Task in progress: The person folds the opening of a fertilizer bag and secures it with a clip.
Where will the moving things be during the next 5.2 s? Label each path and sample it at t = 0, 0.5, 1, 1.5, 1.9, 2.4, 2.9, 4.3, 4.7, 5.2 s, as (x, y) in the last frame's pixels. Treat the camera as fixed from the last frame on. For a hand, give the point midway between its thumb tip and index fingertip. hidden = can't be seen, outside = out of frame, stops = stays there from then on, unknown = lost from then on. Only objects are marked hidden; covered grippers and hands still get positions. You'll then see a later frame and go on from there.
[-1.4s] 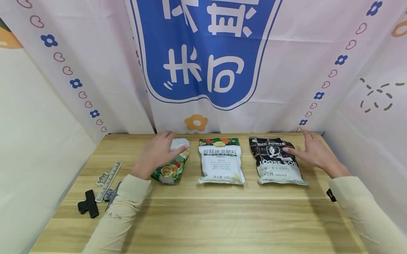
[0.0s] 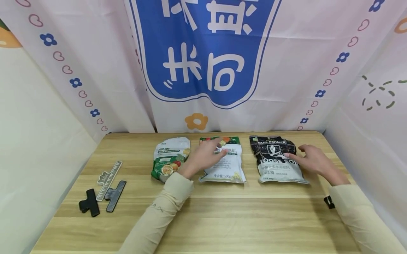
black and white fertilizer bag: (277, 160) (277, 160) (277, 160) (277, 160) (277, 160) (276, 159) (277, 159) (276, 158) (274, 156) (270, 154)
left hand: (221, 144) (231, 144) (241, 143) (248, 147) (251, 152) (251, 151) (252, 151) (256, 154) (250, 150) (245, 150)
right hand: (287, 151) (287, 152) (287, 154) (287, 155) (287, 154) (285, 156) (286, 161) (284, 161) (283, 159) (277, 157)

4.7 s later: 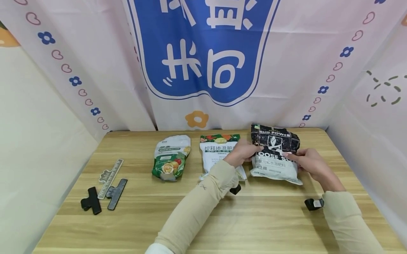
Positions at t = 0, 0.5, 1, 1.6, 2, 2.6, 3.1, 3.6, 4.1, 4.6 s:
black and white fertilizer bag: (275, 154) (271, 152) (265, 152) (256, 157) (249, 161) (238, 169) (232, 176) (228, 183) (228, 189) (228, 189)
left hand: (251, 148) (245, 148) (237, 149) (233, 155) (224, 157) (210, 168) (207, 182) (203, 190) (204, 195) (204, 195)
right hand: (284, 157) (278, 156) (270, 156) (263, 163) (255, 168) (244, 177) (237, 181) (234, 184) (234, 191) (240, 192)

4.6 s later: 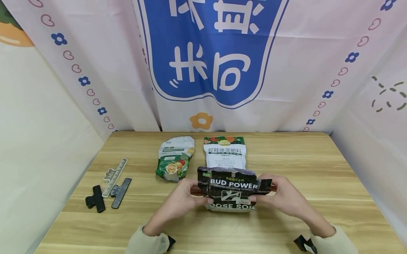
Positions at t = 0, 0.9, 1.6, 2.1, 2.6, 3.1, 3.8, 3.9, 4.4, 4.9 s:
left hand: (208, 196) (215, 186) (213, 187) (213, 186) (212, 186) (207, 188) (202, 188) stops
right hand: (244, 193) (240, 188) (241, 189) (241, 188) (244, 188) (250, 189) (252, 188) stops

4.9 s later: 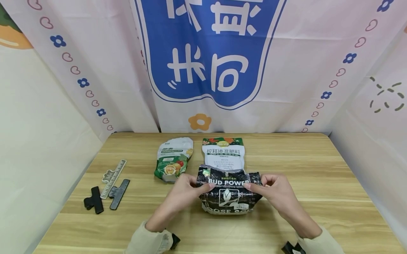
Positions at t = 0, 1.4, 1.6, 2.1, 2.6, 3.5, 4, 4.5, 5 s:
black and white fertilizer bag: (228, 191) (228, 190) (228, 191) (228, 196) (227, 199) stops
left hand: (200, 190) (211, 182) (212, 184) (212, 194) (211, 195) (209, 195) (207, 198) stops
right hand: (250, 188) (238, 190) (238, 191) (237, 191) (239, 192) (238, 194) (238, 197) stops

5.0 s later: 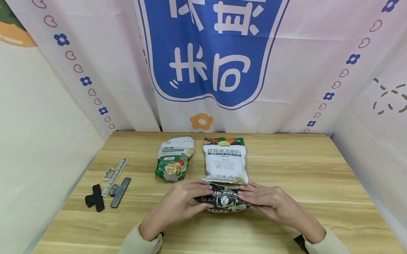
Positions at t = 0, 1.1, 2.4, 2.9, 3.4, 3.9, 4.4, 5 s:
long silver clip: (114, 176) (114, 176) (114, 176) (114, 176) (115, 176) (115, 176) (114, 174) (112, 168)
left hand: (207, 199) (149, 170) (102, 172) (108, 177) (106, 177) (107, 178) (109, 171) (106, 164)

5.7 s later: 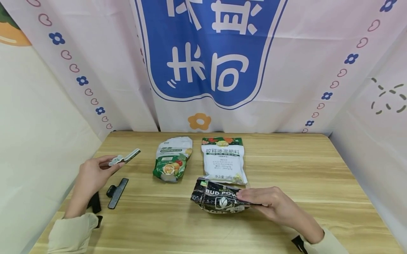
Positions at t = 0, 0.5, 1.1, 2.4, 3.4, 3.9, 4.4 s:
long silver clip: (120, 161) (130, 162) (142, 162) (170, 171) (203, 191) (224, 203) (229, 204)
left hand: (115, 160) (126, 160) (137, 160) (164, 174) (196, 193) (213, 202) (219, 207)

